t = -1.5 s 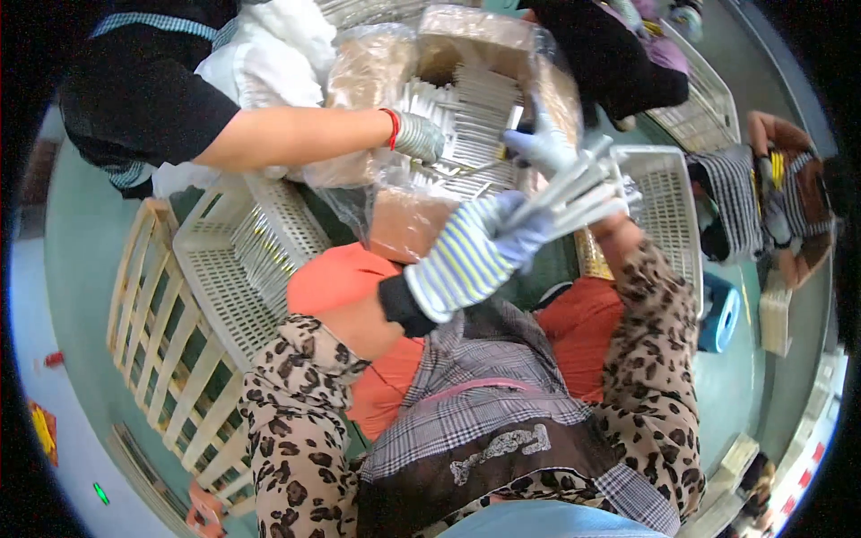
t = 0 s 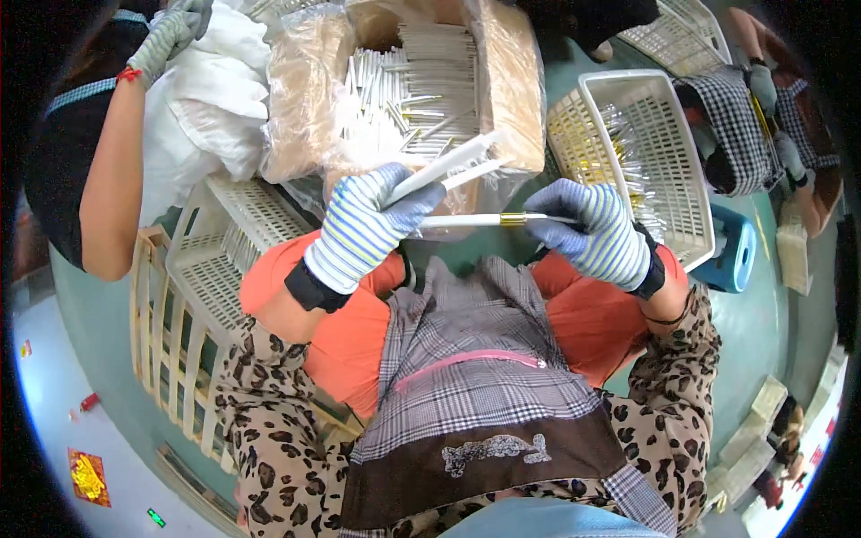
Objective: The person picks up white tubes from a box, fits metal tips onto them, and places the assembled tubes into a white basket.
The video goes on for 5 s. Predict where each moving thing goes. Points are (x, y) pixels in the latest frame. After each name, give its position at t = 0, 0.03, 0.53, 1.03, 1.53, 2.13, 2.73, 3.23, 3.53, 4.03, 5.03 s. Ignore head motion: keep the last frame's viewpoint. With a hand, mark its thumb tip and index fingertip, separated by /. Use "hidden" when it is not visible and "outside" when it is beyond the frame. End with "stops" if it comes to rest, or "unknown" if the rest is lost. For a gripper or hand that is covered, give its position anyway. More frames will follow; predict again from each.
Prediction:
bunch of white tubes: (437, 182) (427, 176) (363, 96) (492, 100) (494, 179) (473, 195) (485, 212) (499, 240) (503, 255) (540, 270) (514, 231)
silver and gold metal tip: (527, 218) (524, 214) (559, 60) (656, 123) (618, 256) (598, 280) (602, 308) (601, 341) (600, 372) (669, 392) (646, 320)
silver and gold metal tip: hidden hidden hidden hidden (606, 168) (595, 200) (605, 217) (600, 252) (588, 265) (664, 294) (640, 245)
left hand: (432, 195)/(421, 185) (424, 189)/(413, 179) (366, 127)/(362, 131) (459, 144)/(454, 140) (483, 202)/(486, 185) (465, 212)/(462, 204) (476, 220)/(464, 227) (488, 257)/(482, 251) (490, 274)/(487, 263) (527, 277)/(519, 266) (512, 229)/(508, 232)
right hand: (537, 223)/(534, 209) (533, 217)/(529, 202) (397, 124)/(398, 124) (467, 74)/(449, 78) (633, 168)/(620, 153) (607, 211)/(590, 190) (621, 224)/(605, 198) (601, 262)/(590, 236) (584, 278)/(574, 250) (537, 100)/(527, 92) (651, 142)/(639, 129)

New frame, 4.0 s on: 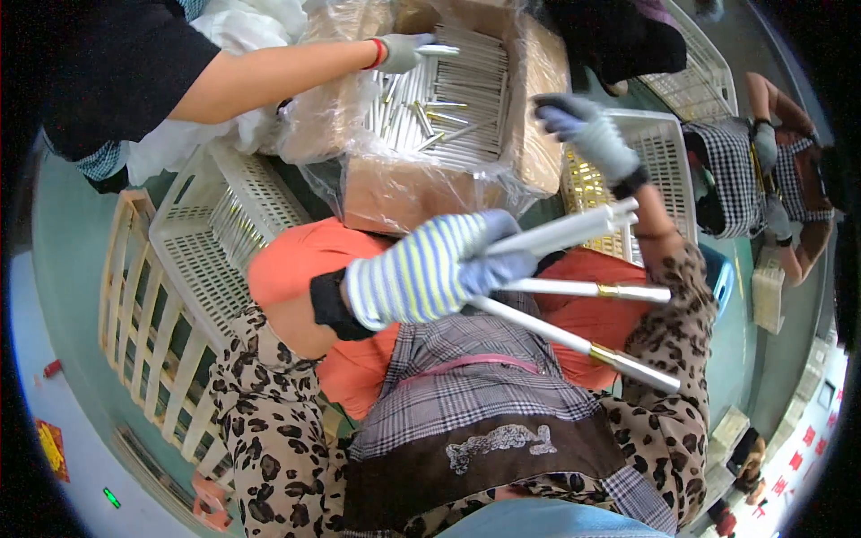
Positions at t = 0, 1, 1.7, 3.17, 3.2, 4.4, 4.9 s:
bunch of white tubes: (538, 262) (519, 228) (499, 224) (504, 233) (526, 225) (491, 263) (487, 277)
silver and gold metal tip: (635, 369) (618, 313) (575, 295) (563, 317) (579, 327) (514, 359) (526, 363)
silver and gold metal tip: (635, 292) (619, 253) (579, 242) (586, 239) (613, 239) (558, 301) (562, 314)
silver and gold metal tip: hidden (619, 162) (597, 207) (617, 215) (650, 216) (577, 280) (575, 294)
silver and gold metal tip: hidden hidden hidden hidden hidden (583, 231) (573, 257)
left hand: (531, 266)/(519, 258) (518, 226)/(511, 229) (493, 221)/(481, 223) (522, 231)/(502, 222) (523, 219)/(507, 207) (487, 244)/(479, 238) (485, 258)/(475, 252)
right hand: (545, 117)/(537, 108) (639, 171)/(631, 158) (618, 214)/(615, 199) (472, 113)/(471, 109) (474, 115)/(474, 108) (587, 240)/(578, 217) (572, 265)/(564, 244)

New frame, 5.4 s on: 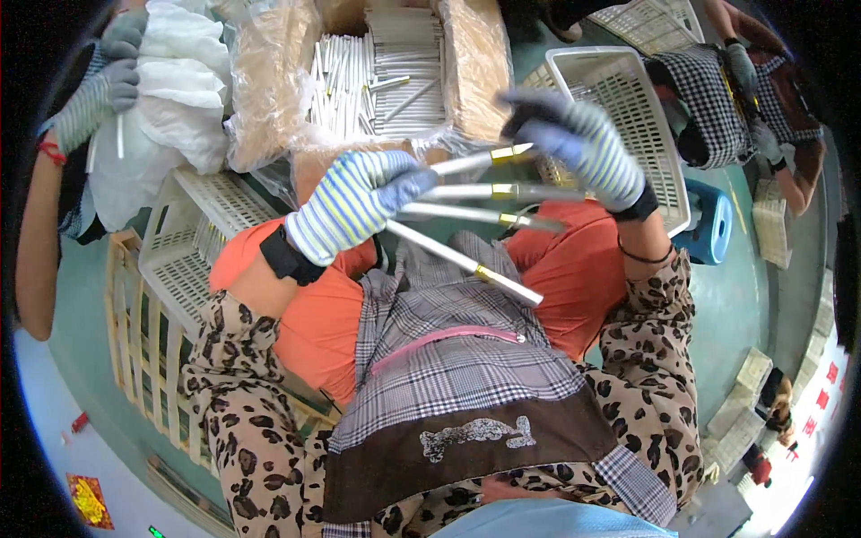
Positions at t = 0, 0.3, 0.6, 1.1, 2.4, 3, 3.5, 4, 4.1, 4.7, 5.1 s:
bunch of white tubes: (441, 202) (411, 109) (441, 146) (106, 264) (260, 315) (235, 324) (225, 329) (225, 329) (225, 329) (225, 329) hidden
silver and gold metal tip: (510, 285) (546, 131) hidden hidden hidden hidden hidden hidden hidden hidden hidden
silver and gold metal tip: (533, 222) (517, 79) hidden hidden hidden hidden hidden hidden hidden hidden hidden
silver and gold metal tip: (538, 192) (480, 46) hidden hidden hidden hidden hidden hidden hidden hidden hidden
silver and gold metal tip: (517, 152) (467, 39) hidden hidden hidden hidden hidden hidden hidden hidden hidden
left hand: (423, 178)/(419, 181) (410, 126)/(413, 126) (448, 186)/(448, 154) (181, 194)/(159, 166) (274, 301)/(272, 292) (279, 297)/(280, 293) (288, 299)/(289, 298) (291, 277)/(285, 258) (283, 290)/(275, 278) (257, 266)/(253, 270) (283, 239)/(282, 236)
right hand: (541, 128)/(520, 102) (551, 104)/(514, 67) (503, 71)/(495, 57) (479, 105)/(467, 63) (483, 141)/(473, 131) (484, 154)/(473, 144) (493, 153)/(482, 146) (498, 155)/(488, 149) (479, 159)/(470, 153) (484, 163)/(475, 159) (505, 160)/(497, 155)

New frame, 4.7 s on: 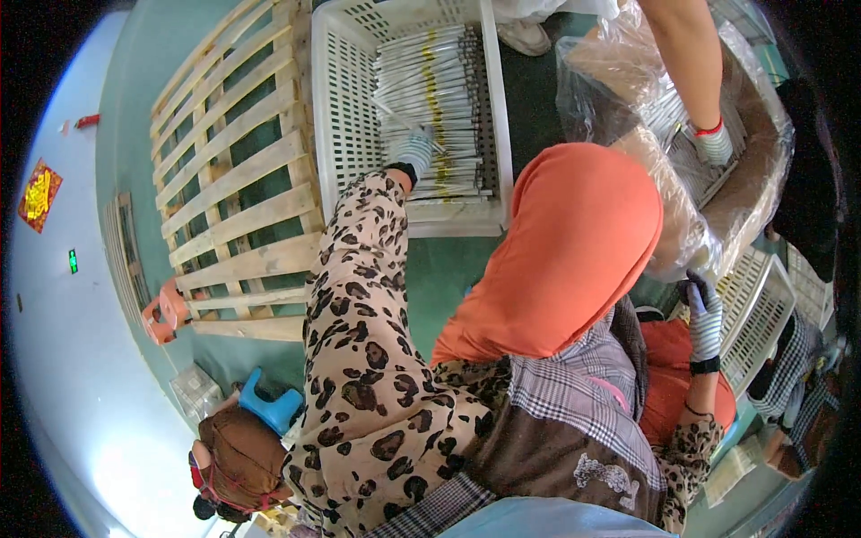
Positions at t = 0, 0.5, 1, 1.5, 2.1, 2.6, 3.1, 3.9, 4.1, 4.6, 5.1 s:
left hand: (444, 130)/(432, 127) (483, 134)/(482, 129) (505, 174)/(511, 162) (472, 153)/(478, 131) (453, 145)/(449, 132) (452, 151)/(438, 131) (526, 100)/(520, 102) (711, 316)/(707, 299) (676, 360)/(682, 344) (717, 382)/(730, 363) (711, 382)/(721, 366)
right hand: (698, 291)/(695, 280) (707, 304)/(704, 293) (700, 297)/(697, 284) (699, 300)/(697, 287) (699, 303)/(696, 290) (698, 299)/(694, 285) (696, 307)/(695, 292) (722, 283)/(727, 268) (736, 201)/(744, 185) (717, 178)/(715, 173) (696, 167)/(695, 163)

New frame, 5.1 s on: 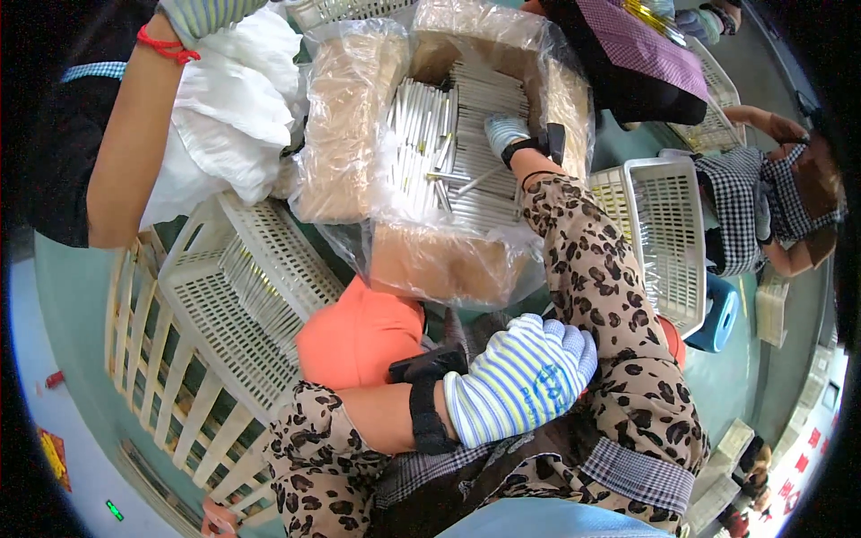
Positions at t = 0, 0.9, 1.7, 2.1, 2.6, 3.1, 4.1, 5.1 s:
bunch of white tubes: hidden hidden (491, 121) (509, 102) (563, 223) (537, 182) (600, 183) (523, 187)
left hand: (567, 369)/(575, 341) (590, 385)/(600, 358) (573, 355)/(570, 338) (568, 222)/(567, 214) (558, 201)/(548, 195) (512, 154)/(514, 156) (572, 238)/(581, 199) (541, 210)/(542, 213)
right hand: (496, 126)/(495, 122) (531, 121)/(529, 116) (500, 110)/(502, 110) (504, 127)/(494, 122) (575, 241)/(550, 237) (604, 171)/(594, 162) (584, 163)/(566, 158) (567, 178)/(549, 183)

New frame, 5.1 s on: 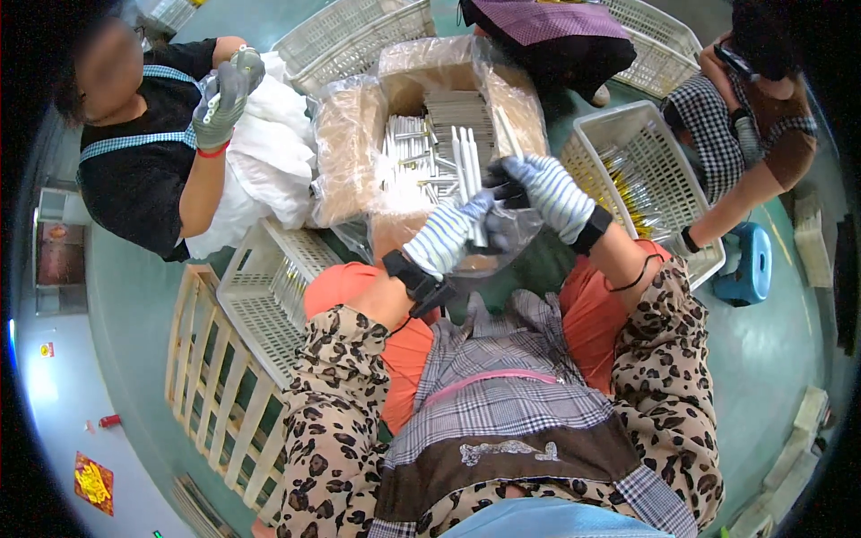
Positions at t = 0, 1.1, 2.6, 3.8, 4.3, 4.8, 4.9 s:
bunch of white tubes: (470, 182) (516, 224) (515, 272) (523, 281) (476, 208) (484, 234) (497, 243)
silver and gold metal tip: hidden hidden (562, 216) (554, 224) (445, 150) (456, 150) (484, 164)
silver and gold metal tip: hidden hidden hidden hidden hidden (513, 167) (552, 177)
left hand: (485, 193)/(493, 199) (524, 254)/(521, 244) (506, 286)/(507, 285) (517, 293)/(512, 284) (487, 209)/(500, 237) (481, 225)/(495, 247) (491, 238)/(494, 263)
right hand: (503, 165)/(494, 175) (530, 115)/(502, 128) (580, 210)/(569, 201) (564, 180)/(550, 175) (447, 174)/(446, 168) (527, 169)/(511, 165) (562, 178)/(546, 174)

